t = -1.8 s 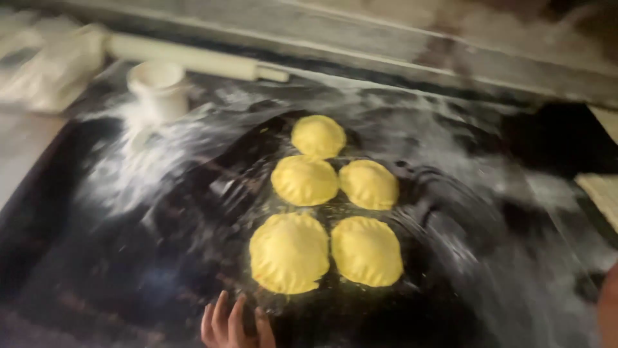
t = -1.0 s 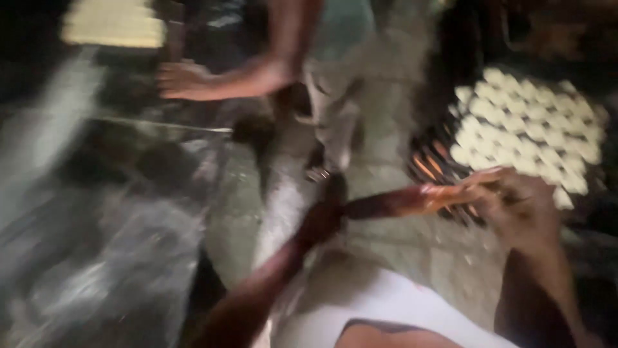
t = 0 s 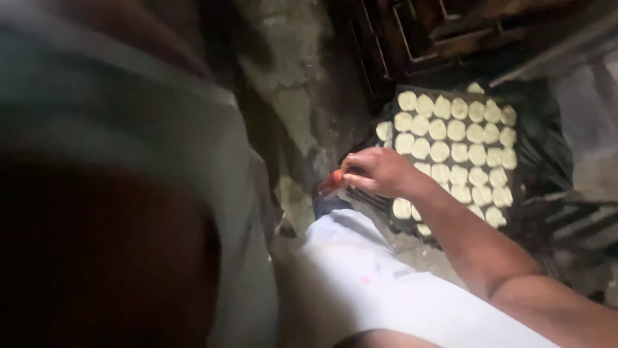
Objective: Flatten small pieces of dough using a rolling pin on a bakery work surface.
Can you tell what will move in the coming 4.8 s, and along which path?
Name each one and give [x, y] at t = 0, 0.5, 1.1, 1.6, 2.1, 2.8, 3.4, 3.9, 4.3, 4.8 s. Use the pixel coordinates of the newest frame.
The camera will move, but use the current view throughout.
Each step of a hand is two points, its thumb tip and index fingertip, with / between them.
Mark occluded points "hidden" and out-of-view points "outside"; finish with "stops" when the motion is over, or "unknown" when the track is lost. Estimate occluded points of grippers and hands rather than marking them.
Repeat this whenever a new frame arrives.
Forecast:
brown wooden rolling pin: [330, 184] [242, 179] [41, 120] outside outside outside outside outside outside outside
right hand: [348, 179]/[345, 172] [258, 183]/[250, 177] [48, 107]/[40, 100] outside outside outside outside outside outside outside

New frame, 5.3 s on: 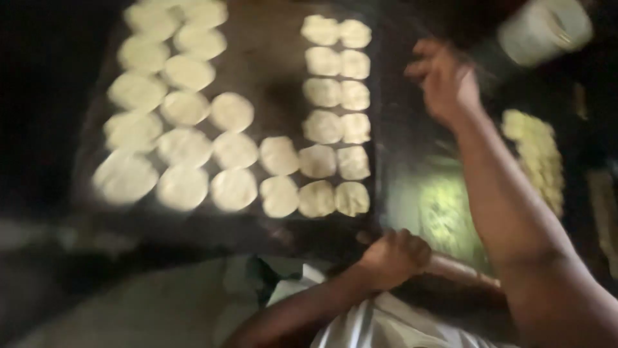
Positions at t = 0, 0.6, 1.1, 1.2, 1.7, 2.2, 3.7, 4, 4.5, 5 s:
brown wooden rolling pin: [439, 265] [447, 253] [460, 225] [464, 222] [492, 225] [472, 276] [459, 258] [460, 228] [500, 252] [483, 254]
small pale dough piece: hidden [542, 189] [494, 246] [494, 245] [503, 251] [491, 250] [283, 123] stops
small pale dough piece: [556, 204] [556, 204] [556, 204] [556, 204] [556, 204] [556, 204] [572, 216] [530, 253] [568, 270] [568, 270]
left hand: [416, 265]/[422, 251] [435, 269]/[439, 239] [451, 240]/[443, 224] [454, 236]/[448, 217] [495, 226]/[476, 208] [448, 280]/[465, 256] [441, 268]/[440, 240] [448, 249]/[439, 234] [479, 257]/[479, 230] [476, 265]/[487, 237]
right hand: [434, 74]/[413, 65] [554, 202]/[556, 186] [488, 276]/[505, 243] [488, 280]/[500, 247] [540, 236]/[541, 228] [502, 253]/[506, 239] [563, 224]/[566, 208] [506, 268]/[517, 234] [552, 275]/[550, 270] [530, 260]/[525, 257]

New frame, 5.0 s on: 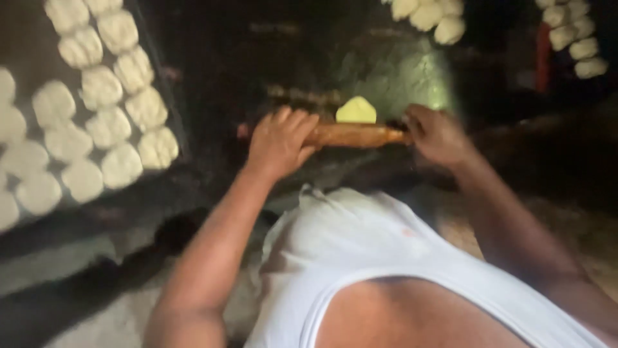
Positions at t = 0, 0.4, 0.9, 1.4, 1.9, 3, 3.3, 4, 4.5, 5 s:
brown wooden rolling pin: [333, 134] [282, 180] [251, 172] [263, 167] [266, 146] [330, 95] [325, 138] [255, 165] [227, 164] [257, 154]
small pale dough piece: [356, 111] [333, 130] [51, 64] [43, 57] stops
small pale dough piece: [448, 31] [448, 31] [448, 31] [448, 31] [447, 23] [349, 115] [349, 115] [116, 87] [69, 50] [28, 18]
small pale dough piece: hidden hidden hidden hidden hidden [451, 6] [451, 6] hidden hidden outside
left hand: [314, 152]/[312, 116] [268, 194]/[267, 161] [244, 188]/[238, 162] [245, 185]/[245, 167] [255, 168]/[239, 139] [317, 105]/[301, 83] [311, 158]/[310, 122] [243, 180]/[240, 156] [228, 186]/[216, 155] [244, 172]/[231, 143]
right hand: [405, 113]/[403, 111] [347, 119]/[349, 110] [67, 60]/[42, 44] [178, 55]/[170, 58] [451, 34]/[441, 19] [411, 62]/[414, 62] [386, 114]/[386, 105] [102, 57]/[89, 46] outside [385, 27]/[375, 5]

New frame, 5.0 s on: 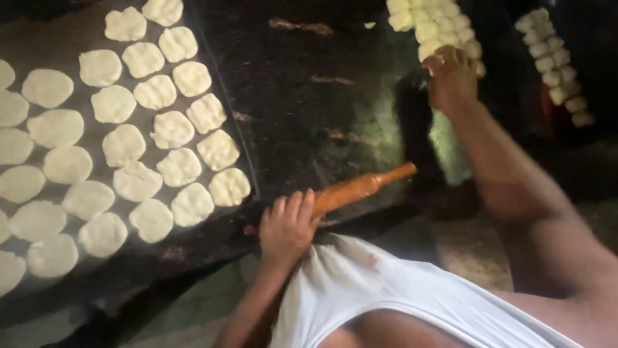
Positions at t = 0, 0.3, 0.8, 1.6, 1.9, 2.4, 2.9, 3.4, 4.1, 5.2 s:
brown wooden rolling pin: [333, 198] [324, 177] [348, 142] [382, 194] [339, 213] [331, 205] [332, 207] [333, 200] [375, 117] [396, 77]
dark baking tray of dough rounds: [87, 135] [87, 135] [87, 135] [87, 135] [87, 135] [87, 135] [87, 135] [87, 135] [87, 135] [152, 157]
small pale dough piece: [126, 24] [126, 24] [126, 24] [126, 24] [126, 24] [126, 24] [126, 24] [126, 24] [126, 24] [197, 56]
small pale dough piece: [124, 145] [124, 145] [124, 145] [124, 145] [124, 145] [124, 145] [124, 145] [124, 145] [124, 145] [174, 178]
small pale dough piece: [113, 104] [113, 104] [113, 104] [113, 104] [113, 104] [113, 104] [113, 104] [113, 104] [113, 104] [170, 134]
small pale dough piece: [100, 68] [100, 68] [100, 68] [100, 68] [100, 68] [100, 68] [100, 68] [100, 68] [100, 68] [164, 96]
small pale dough piece: [439, 64] [447, 107] [425, 164] [412, 164] [404, 168] [106, 43] [103, 40] [99, 36] [99, 36] [157, 74]
small pale dough piece: hidden [460, 75] [460, 75] [460, 75] [460, 75] [460, 75] [460, 75] [461, 77] [447, 158] [461, 150]
left hand: [319, 215]/[310, 188] [326, 198]/[307, 179] [348, 169]/[331, 150] [368, 211]/[371, 180] [327, 235]/[317, 203] [302, 226]/[296, 206] [300, 224]/[297, 203] [321, 220]/[307, 193] [373, 149]/[358, 120] [313, 276]/[308, 280]
right hand: [431, 86]/[423, 69] [446, 116]/[442, 97] [416, 199]/[416, 171] [425, 162]/[425, 151] [409, 155]/[409, 149] [113, 38]/[113, 30] [216, 90]/[204, 89] [453, 111]/[449, 89] [434, 166]/[431, 146] [312, 207]/[300, 209]

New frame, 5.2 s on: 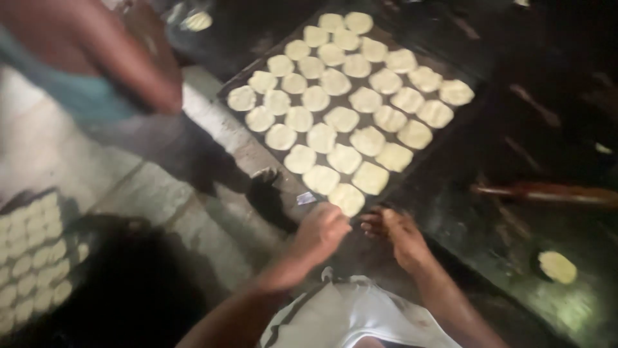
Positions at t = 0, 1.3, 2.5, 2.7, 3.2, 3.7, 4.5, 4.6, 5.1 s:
dark baking tray of dough rounds: [343, 104] hidden outside outside outside outside stops
small pale dough piece: [425, 79] hidden outside outside outside outside hidden hidden hidden
small pale dough piece: [342, 119] hidden outside outside outside outside hidden hidden hidden
small pale dough piece: [365, 101] hidden outside outside outside outside hidden hidden hidden
small pale dough piece: [385, 81] hidden outside outside outside outside hidden hidden hidden
small pale dough piece: [400, 61] hidden outside outside outside outside hidden hidden hidden
left hand: [348, 231]/[344, 227] [205, 241]/[233, 232] [35, 318]/[72, 300] outside outside [150, 346]/outside [123, 309]/[134, 318] [129, 298]/[137, 307] [186, 272]/[177, 266]

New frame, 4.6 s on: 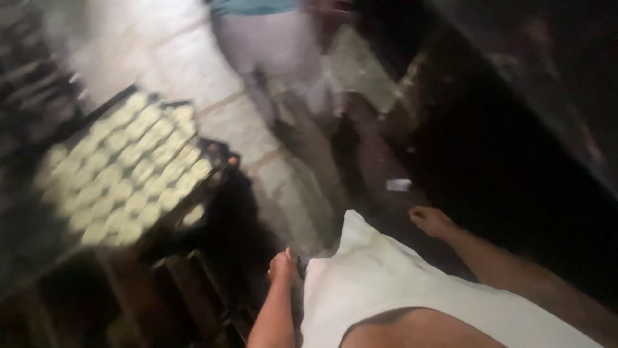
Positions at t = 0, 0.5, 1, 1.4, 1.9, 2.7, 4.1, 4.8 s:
left hand: [288, 248]/[287, 257] [347, 240]/[334, 231] [585, 252]/[586, 248] outside outside outside outside outside
right hand: [410, 216]/[410, 213] [547, 246]/[543, 239] outside outside outside outside unknown

